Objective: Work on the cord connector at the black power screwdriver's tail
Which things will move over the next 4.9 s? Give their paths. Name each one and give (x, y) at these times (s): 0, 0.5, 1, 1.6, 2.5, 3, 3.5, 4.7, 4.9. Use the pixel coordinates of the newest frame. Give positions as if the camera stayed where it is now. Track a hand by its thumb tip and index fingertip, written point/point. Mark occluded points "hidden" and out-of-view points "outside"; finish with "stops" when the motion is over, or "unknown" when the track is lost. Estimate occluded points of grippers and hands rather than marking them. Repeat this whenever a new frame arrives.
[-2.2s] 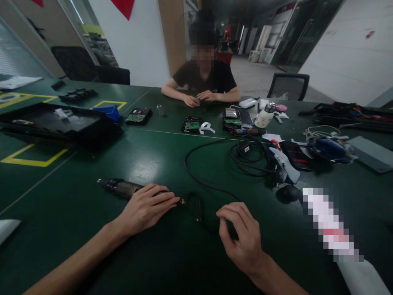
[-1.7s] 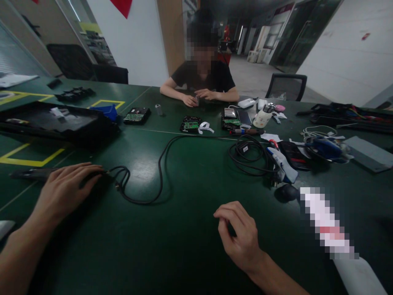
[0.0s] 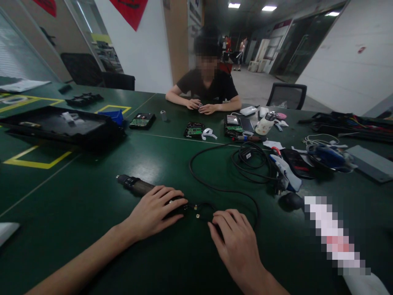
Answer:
black corded power screwdriver: (149, 192) (172, 191) (177, 187) stops
left hand: (180, 213)/(189, 200) (210, 207)/(210, 198) (215, 200)/(218, 193) (217, 200)/(218, 193) (216, 200)/(219, 193) (215, 200)/(225, 192) (216, 200)/(224, 189) (217, 199)/(228, 186) (218, 199)/(228, 184)
right hand: (214, 222)/(212, 224) (226, 212)/(219, 209) (230, 203)/(225, 196) (226, 199)/(221, 193) (226, 199)/(222, 196) (227, 200)/(223, 194) stops

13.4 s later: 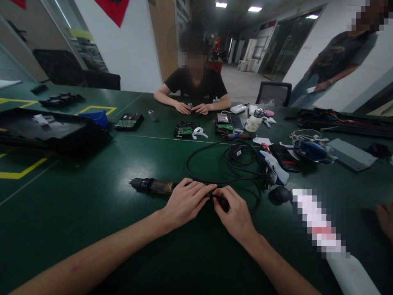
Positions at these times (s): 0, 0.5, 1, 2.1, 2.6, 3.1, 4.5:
right hand: (216, 198)/(213, 195) (217, 198)/(213, 196) (217, 198)/(213, 196) (216, 198)/(213, 197) (216, 198)/(212, 197) (215, 201)/(210, 199) (218, 206)/(213, 205)

